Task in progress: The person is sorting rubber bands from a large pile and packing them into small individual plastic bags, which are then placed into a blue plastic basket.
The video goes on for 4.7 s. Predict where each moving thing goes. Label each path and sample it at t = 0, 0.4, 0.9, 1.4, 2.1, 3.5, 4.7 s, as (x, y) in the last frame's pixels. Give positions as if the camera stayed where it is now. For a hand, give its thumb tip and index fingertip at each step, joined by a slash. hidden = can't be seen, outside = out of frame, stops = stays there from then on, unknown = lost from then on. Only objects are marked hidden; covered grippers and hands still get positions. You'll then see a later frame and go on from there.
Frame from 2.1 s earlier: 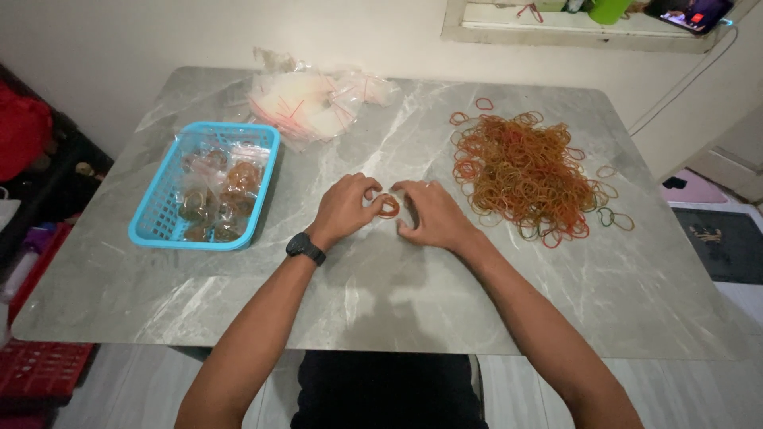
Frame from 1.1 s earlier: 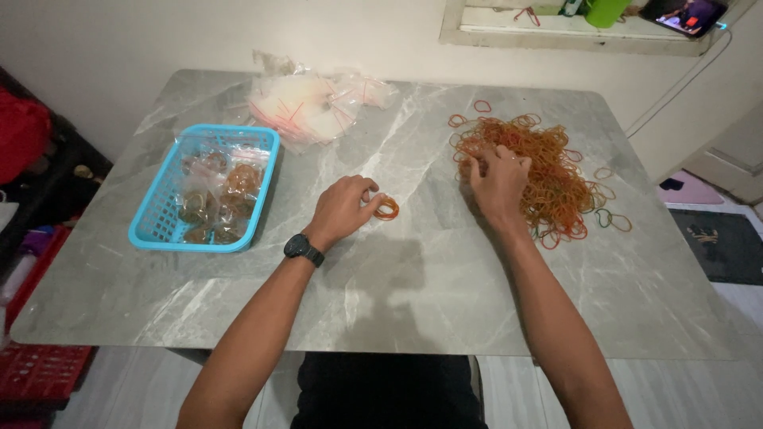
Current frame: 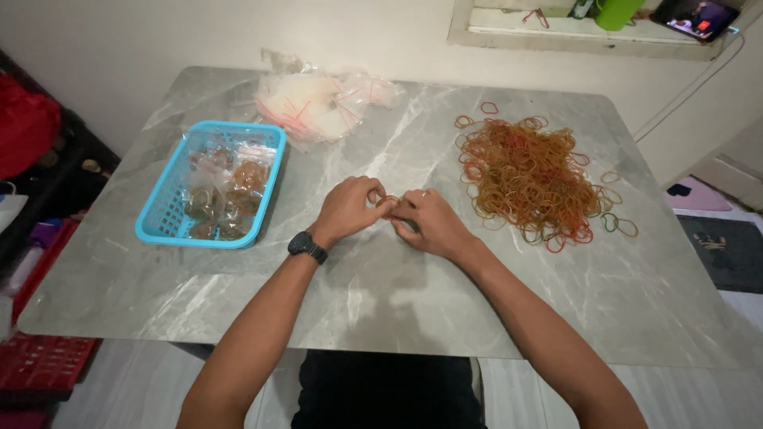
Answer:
left hand: (391, 206)/(381, 199) (380, 205)/(382, 195) (387, 203)/(386, 198) (390, 201)/(385, 200) (390, 204)/(384, 199) (386, 188)/(384, 193) (386, 199)/(379, 192)
right hand: (393, 223)/(391, 217) (390, 224)/(398, 216) (396, 214)/(397, 208) (475, 175)/(477, 172) (480, 166)/(480, 165) (407, 201)/(404, 193) (393, 220)/(394, 208)

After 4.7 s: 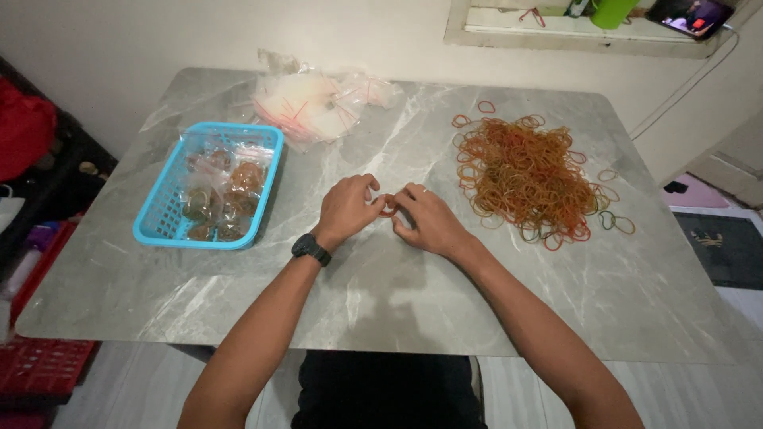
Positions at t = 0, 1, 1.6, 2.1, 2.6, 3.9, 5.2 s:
left hand: (384, 199)/(376, 191) (387, 195)/(376, 194) (373, 177)/(380, 166) (398, 205)/(402, 189) (397, 193)/(395, 193) (376, 200)/(377, 190) (328, 145)/(331, 145)
right hand: (391, 220)/(392, 207) (463, 174)/(469, 169) (400, 193)/(404, 191) (400, 188)/(397, 196) (406, 184)/(406, 197) (385, 224)/(391, 213) (401, 209)/(394, 179)

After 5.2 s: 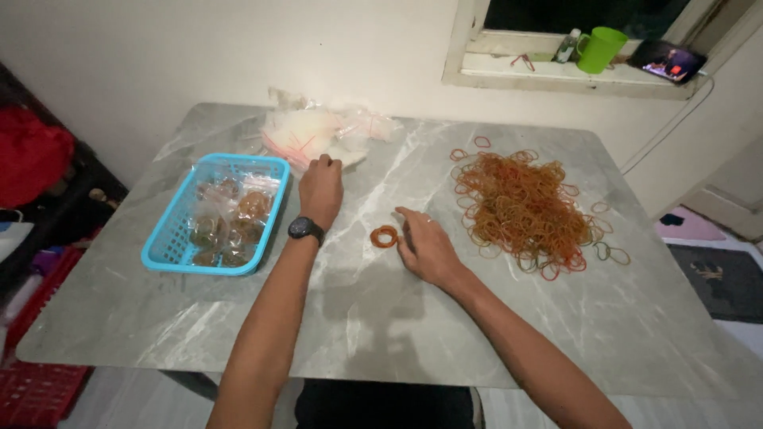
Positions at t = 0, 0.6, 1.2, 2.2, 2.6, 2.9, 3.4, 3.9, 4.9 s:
small clear zip bag: hidden hidden (397, 214) (403, 221) (408, 225) (402, 216) (401, 224) (399, 216) (411, 225)
left hand: (332, 177)/(336, 176) (329, 174)/(332, 177) (382, 213)/(391, 201) (401, 212)/(399, 213) (411, 227)/(403, 219) (398, 221)/(398, 215) (385, 218)/(391, 207) (384, 205)/(384, 192) (403, 236)/(414, 202)
right hand: (401, 238)/(395, 210) (400, 239)/(400, 211) (405, 222)/(401, 219) (408, 213)/(404, 212) (408, 227)/(408, 220) (404, 219)/(401, 216) (407, 217)/(401, 208) (416, 214)/(405, 213) (403, 228)/(400, 218)

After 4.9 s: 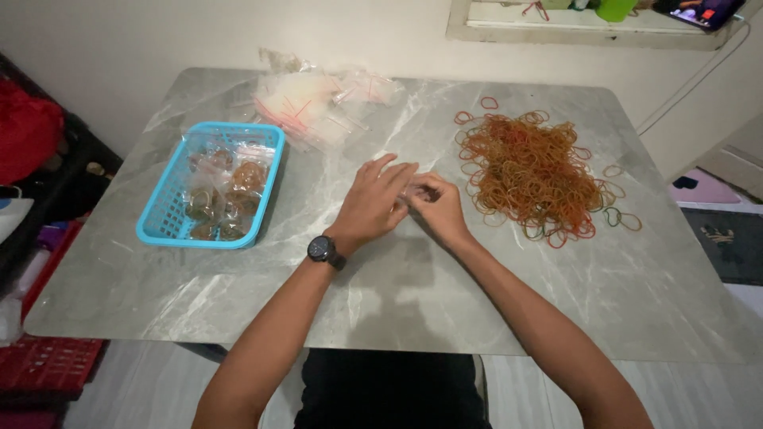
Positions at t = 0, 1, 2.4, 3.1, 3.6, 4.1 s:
small clear zip bag: (412, 193) (394, 184) (372, 175) (373, 175) (374, 177) (384, 182)
yellowish rubber band: hidden hidden hidden (395, 194) (401, 190) (409, 185)
left hand: (404, 205)/(416, 168) (391, 188)/(391, 167) (381, 182)/(376, 164) (381, 183)/(377, 164) (381, 185)/(377, 165) (390, 192)/(388, 168)
right hand: (404, 196)/(401, 186) (416, 183)/(412, 174) (395, 212)/(393, 204) (403, 192)/(400, 191) (407, 194)/(405, 178) (411, 179)/(415, 170)

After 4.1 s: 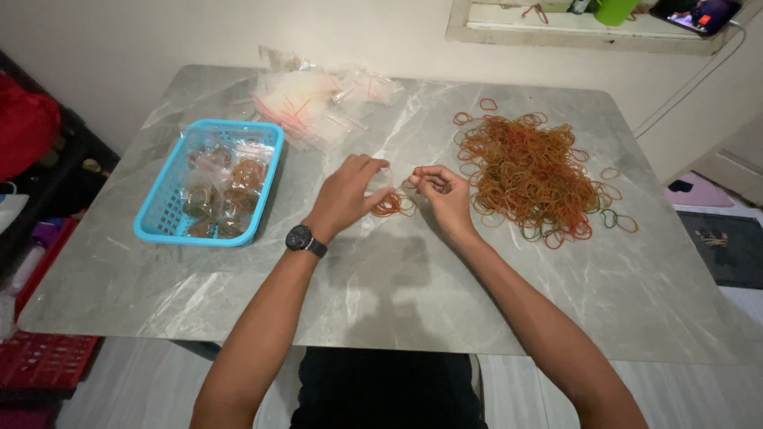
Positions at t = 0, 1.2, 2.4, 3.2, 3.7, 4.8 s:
small clear zip bag: (384, 181) (400, 195) (400, 187) (406, 201) (394, 184) (396, 184)
left hand: (389, 191)/(388, 167) (405, 207)/(411, 182) (397, 198)/(402, 170) (411, 208)/(417, 185) (395, 190)/(395, 165) (386, 194)/(394, 171)
right hand: (411, 179)/(415, 170) (407, 190)/(405, 202) (415, 179)/(410, 172) (390, 216)/(410, 218) (401, 200)/(403, 173) (412, 188)/(413, 186)

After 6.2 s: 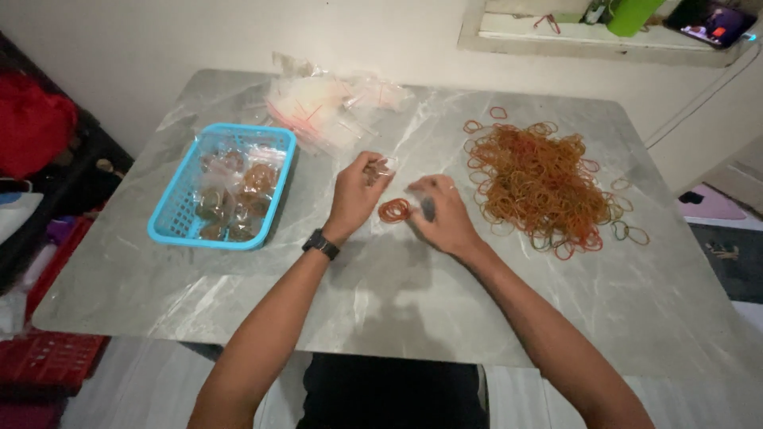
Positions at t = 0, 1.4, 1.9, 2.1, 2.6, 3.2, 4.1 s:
small clear zip bag: (379, 170) (369, 172) (374, 177) (377, 178) (384, 187) (407, 195) (410, 199)
yellowish rubber band: hidden (407, 207) (416, 198) (415, 201) (415, 196) (416, 187) hidden
left hand: (391, 175)/(383, 161) (380, 177)/(373, 164) (386, 179)/(379, 162) (387, 184)/(382, 163) (388, 193)/(390, 169) (410, 206)/(417, 180) (405, 208)/(415, 181)
right hand: (411, 212)/(408, 188) (414, 213)/(415, 210) (424, 209)/(426, 206) (424, 211)/(428, 207) (429, 200)/(425, 197) (421, 201)/(414, 194) (404, 212)/(405, 209)

